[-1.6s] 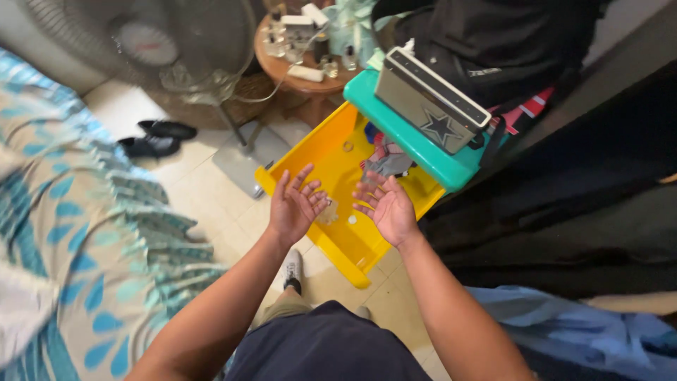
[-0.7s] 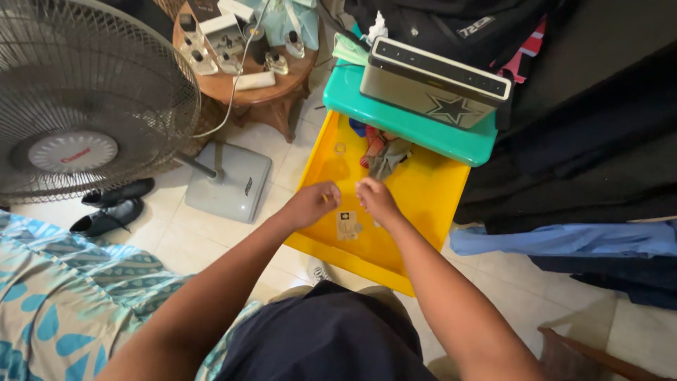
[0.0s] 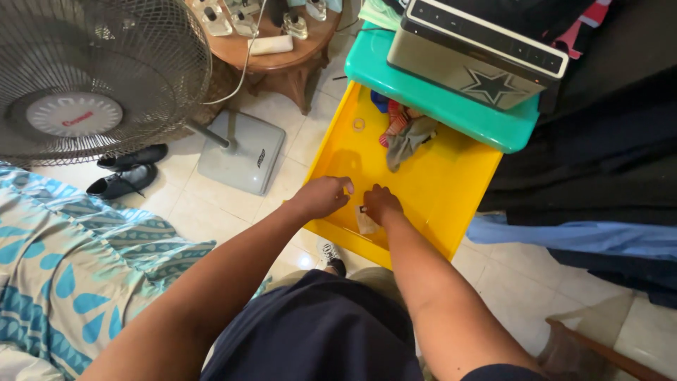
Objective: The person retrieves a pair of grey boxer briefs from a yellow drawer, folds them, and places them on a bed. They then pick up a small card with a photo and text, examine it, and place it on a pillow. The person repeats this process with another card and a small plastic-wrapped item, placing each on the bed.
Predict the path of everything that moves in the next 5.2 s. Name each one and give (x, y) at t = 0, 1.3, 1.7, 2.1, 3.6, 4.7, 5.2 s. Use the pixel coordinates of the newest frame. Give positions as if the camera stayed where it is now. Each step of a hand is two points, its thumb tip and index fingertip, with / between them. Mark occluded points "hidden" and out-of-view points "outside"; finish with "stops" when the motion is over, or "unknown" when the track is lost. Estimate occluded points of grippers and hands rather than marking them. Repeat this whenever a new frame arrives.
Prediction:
white photo ID card: (366, 221) (388, 187) (379, 184) (378, 186) (331, 333) outside outside
left hand: (346, 199)/(350, 192) (386, 226)/(391, 197) (378, 192)/(382, 191) (363, 191)/(365, 200) outside outside outside
right hand: (369, 211)/(367, 201) (398, 186)/(391, 185) (397, 190)/(399, 177) (397, 193)/(392, 196) (361, 353)/(359, 350) outside outside

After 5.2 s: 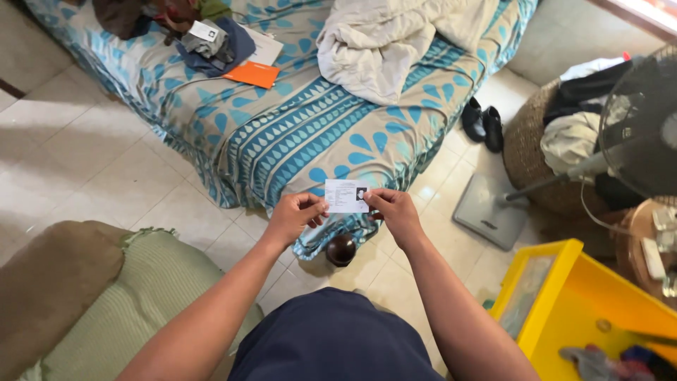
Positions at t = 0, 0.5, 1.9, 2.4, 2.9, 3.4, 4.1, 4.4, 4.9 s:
white photo ID card: (347, 196) (376, 181) (373, 180) (365, 177) (285, 138) (175, 124) (72, 54) (24, 15) outside
left hand: (325, 205)/(325, 210) (364, 190)/(363, 188) (359, 185)/(359, 184) (351, 184)/(351, 185) (264, 152)/(262, 146) (143, 133)/(152, 132) (29, 44)/(38, 48) outside outside
right hand: (368, 194)/(363, 199) (401, 178)/(396, 181) (402, 169)/(398, 173) (396, 165)/(388, 166) (306, 123)/(303, 129) (187, 104)/(187, 111) (71, 24)/(71, 30) outside outside

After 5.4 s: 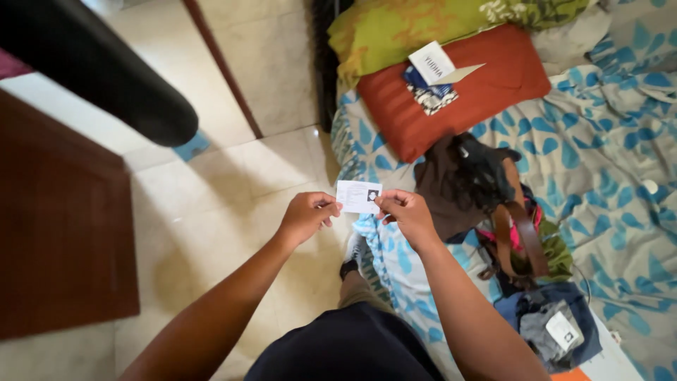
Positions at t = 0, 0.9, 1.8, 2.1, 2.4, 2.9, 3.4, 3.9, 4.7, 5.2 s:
white photo ID card: (359, 197) (417, 203) (390, 158) (389, 150) (388, 149) (397, 149) (397, 149) (397, 149) hidden hidden
left hand: (338, 208)/(339, 209) (389, 208)/(389, 210) (367, 195)/(389, 167) (359, 191)/(381, 164) (359, 190)/(380, 165) (369, 163)/(386, 172) (486, 226)/(500, 235) (534, 317)/(523, 370) outside outside
right hand: (380, 200)/(376, 199) (421, 215)/(414, 221) (395, 175)/(390, 181) (382, 185)/(396, 167) (376, 194)/(390, 164) (434, 202)/(418, 193) (466, 248)/(496, 235) (454, 333)/(502, 348) outside outside

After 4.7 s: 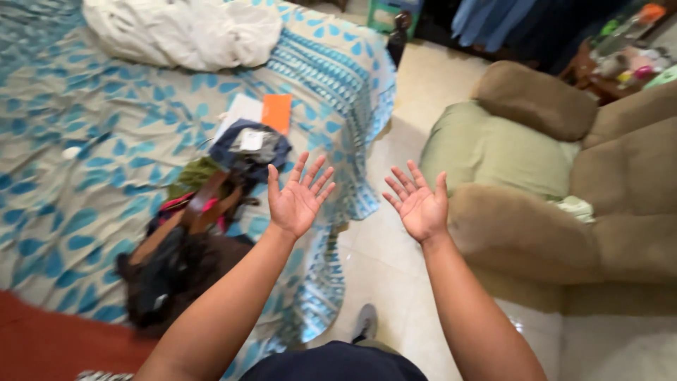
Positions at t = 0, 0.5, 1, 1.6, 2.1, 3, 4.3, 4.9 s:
left hand: (269, 166)/(308, 152) (377, 124)/(392, 123) (413, 102)/(412, 80) outside/(421, 5) outside outside outside outside
right hand: (444, 172)/(408, 160) (472, 127)/(448, 123) (432, 94)/(433, 74) (465, 6)/(446, 12) outside outside outside outside

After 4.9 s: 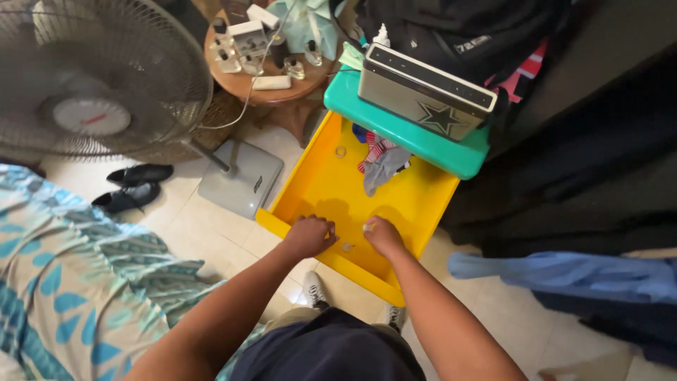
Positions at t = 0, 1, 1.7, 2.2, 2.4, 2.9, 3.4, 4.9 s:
silver coin: (366, 228) (364, 184) (364, 190) (351, 194) (334, 195) (302, 179) (317, 202) (337, 203)
silver coin: (347, 247) (347, 247) (347, 247) (347, 247) (347, 247) (336, 254) (339, 223) (359, 200)
left hand: (336, 239)/(331, 235) (345, 200)/(349, 180) (357, 200)/(368, 189) (342, 203)/(344, 206) (328, 201)/(330, 205) (294, 185)/(300, 187) (311, 205)/(313, 207) (332, 203)/(339, 201)
right hand: (364, 232)/(368, 223) (367, 190)/(360, 187) (376, 194)/(373, 192) (366, 196)/(359, 195) (348, 214)/(344, 214) (336, 255)/(331, 250) (342, 226)/(338, 222) (365, 207)/(359, 203)

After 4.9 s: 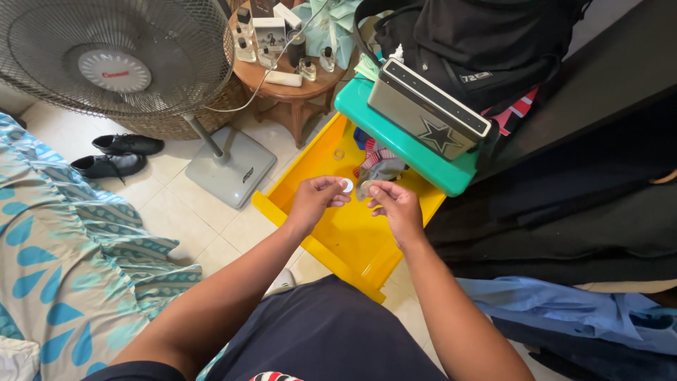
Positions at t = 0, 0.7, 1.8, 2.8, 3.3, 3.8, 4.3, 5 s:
silver coin: (346, 185) (356, 188) (336, 193) (312, 247) (289, 331) outside outside outside
silver coin: (366, 186) (356, 188) (335, 193) (312, 251) (291, 344) outside outside outside
left hand: (342, 183)/(347, 185) (346, 186)/(352, 182) (327, 190)/(337, 187) (301, 243)/(302, 232) (258, 380)/(273, 349) outside outside outside
right hand: (373, 190)/(367, 187) (362, 189)/(361, 187) (341, 192)/(341, 190) (316, 252)/(309, 240) (300, 326)/(287, 332) outside outside outside

